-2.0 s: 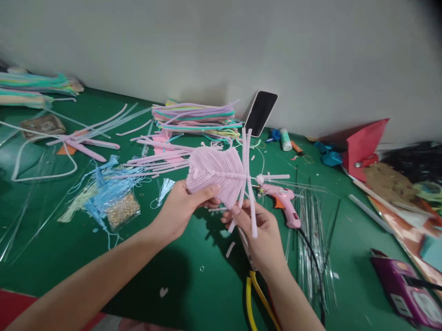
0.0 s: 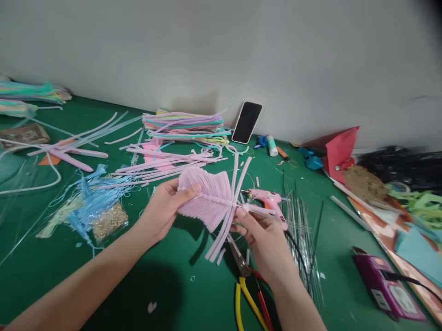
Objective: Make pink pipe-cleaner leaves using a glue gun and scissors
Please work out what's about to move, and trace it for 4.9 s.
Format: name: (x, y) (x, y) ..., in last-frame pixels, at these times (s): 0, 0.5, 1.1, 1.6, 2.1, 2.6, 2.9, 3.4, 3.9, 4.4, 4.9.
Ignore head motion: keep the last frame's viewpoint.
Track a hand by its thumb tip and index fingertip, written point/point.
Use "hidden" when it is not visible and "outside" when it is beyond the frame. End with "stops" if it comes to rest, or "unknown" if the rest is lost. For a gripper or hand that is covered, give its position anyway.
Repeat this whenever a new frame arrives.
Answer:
pink pipe-cleaner leaf: (207, 198) (210, 201) (212, 203) (211, 203) (212, 192) (199, 200) (206, 205) (235, 187) (227, 187) (234, 187) (234, 189)
left hand: (202, 189)/(205, 179) (206, 193)/(208, 184) (210, 197)/(209, 194) (208, 194)/(210, 189) (205, 189)/(208, 187) (200, 185)/(201, 191) (202, 184)/(204, 199) (206, 221)/(218, 205) (219, 209)/(217, 207) (227, 217)/(226, 217) (228, 223)/(225, 221)
right hand: (238, 209)/(233, 209) (238, 207)/(236, 208) (236, 209)/(236, 209) (238, 206)/(233, 209) (229, 218)/(230, 203) (224, 250)/(215, 220) (220, 223)/(215, 229) (245, 206)/(240, 206) (234, 208)/(229, 208) (228, 212)/(227, 208) (226, 214)/(225, 212)

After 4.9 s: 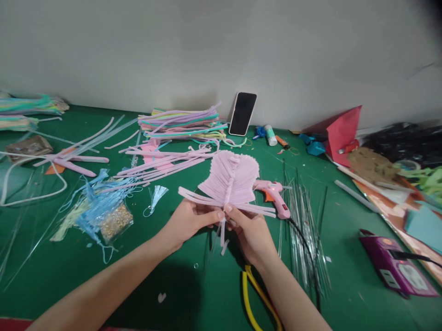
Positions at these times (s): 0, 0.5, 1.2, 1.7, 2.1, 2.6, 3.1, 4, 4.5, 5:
pink pipe-cleaner leaf: (231, 181) (230, 179) (229, 182) (232, 184) (232, 183) (218, 174) (231, 219) (207, 201) (198, 203) (198, 201)
pink hot glue gun: (273, 189) (273, 189) (273, 189) (273, 189) (273, 189) (273, 189) (273, 189) (273, 189) (270, 187) (296, 190)
left hand: (226, 214)/(224, 212) (227, 215)/(224, 212) (227, 217)/(225, 215) (228, 219)/(226, 214) (229, 219)/(226, 206) (217, 201)/(215, 191) (194, 202)/(200, 194) (202, 182)/(211, 186) (198, 179)/(202, 189) (193, 176)/(199, 182)
right hand: (225, 206)/(224, 204) (233, 203)/(231, 209) (226, 207)/(227, 213) (227, 208)/(228, 209) (226, 209)/(227, 211) (242, 198)/(240, 193) (282, 185)/(239, 189) (248, 199)/(250, 198) (260, 193)/(274, 193) (284, 197)/(310, 192)

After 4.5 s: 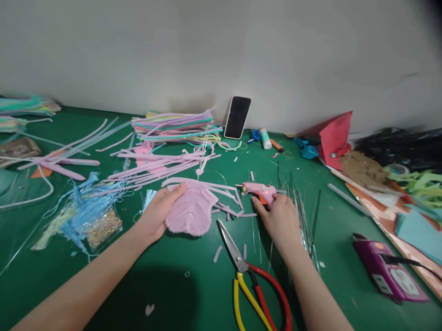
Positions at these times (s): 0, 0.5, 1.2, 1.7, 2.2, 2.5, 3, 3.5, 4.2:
pink hot glue gun: (264, 192) (289, 196) (277, 207) (274, 206) stops
right hand: (254, 198)/(268, 198) (277, 203)/(302, 198) (264, 208)/(269, 228) (264, 209)/(266, 228) stops

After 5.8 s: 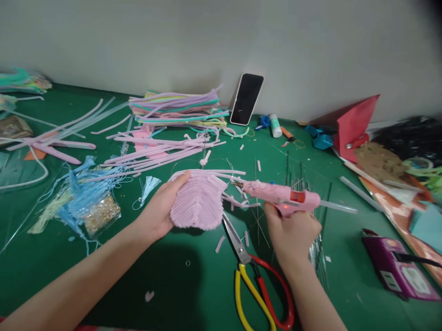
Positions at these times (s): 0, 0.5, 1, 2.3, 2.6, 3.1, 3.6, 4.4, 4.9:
pink pipe-cleaner leaf: (198, 201) (194, 198) (192, 205) (190, 203) (201, 205) (230, 221) (219, 222) (222, 229) (219, 221)
left hand: (191, 174)/(199, 179) (187, 169)/(192, 174) (190, 174)/(191, 180) (190, 171)/(190, 182) (195, 175)/(196, 184) (151, 187)/(175, 182) (215, 196)/(210, 196) (217, 201)/(213, 203) (215, 197)/(211, 199)
right hand: (272, 201)/(271, 213) (272, 197)/(283, 202) (247, 188)/(243, 183) (236, 201)/(234, 200) (223, 201)/(228, 185) (238, 202)/(235, 199) (222, 201)/(220, 200) (241, 181)/(238, 187) (238, 189)/(239, 190)

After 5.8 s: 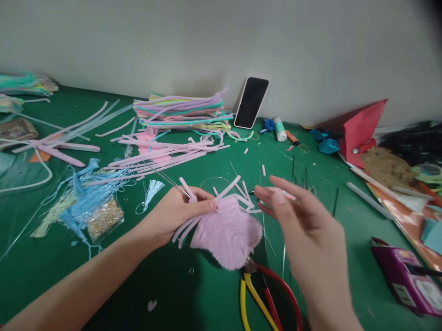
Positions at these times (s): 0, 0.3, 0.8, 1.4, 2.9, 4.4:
pink pipe-cleaner leaf: (227, 232) (231, 247) (229, 246) (228, 242) stops
pink hot glue gun: (283, 195) (283, 195) (283, 195) (283, 195) (282, 195) (298, 207)
left hand: (219, 205)/(215, 206) (223, 213)/(218, 214) (223, 213)/(220, 214) (227, 224)/(225, 218) (225, 213)/(220, 216) (223, 213)/(218, 214)
right hand: (267, 198)/(261, 187) (244, 204)/(229, 207) (237, 209)/(233, 211) (233, 211)/(234, 213) (275, 202)/(295, 201) (288, 213)/(295, 224)

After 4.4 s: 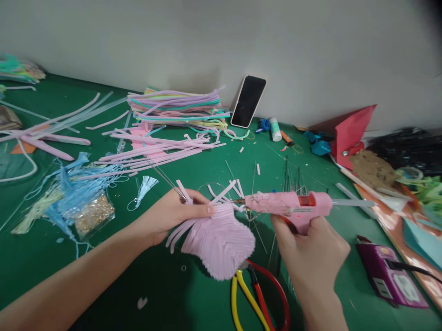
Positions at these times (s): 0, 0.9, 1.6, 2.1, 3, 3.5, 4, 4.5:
pink pipe-cleaner leaf: (218, 241) (219, 249) (221, 244) (221, 240) (219, 253) (219, 248) (219, 247) (217, 244)
pink hot glue gun: (290, 205) (274, 188) (276, 192) stops
left hand: (217, 210)/(212, 212) (218, 214)/(214, 215) (218, 217)/(215, 215) (217, 218)/(216, 211) (219, 219)/(215, 216) (212, 207)/(208, 212) (220, 225)/(215, 224) (220, 225)/(216, 224)
right hand: (281, 211)/(287, 222) (269, 189)/(282, 188) (242, 198)/(241, 208) (245, 200)/(243, 214) (242, 206)/(228, 204) (229, 214)/(224, 215) stops

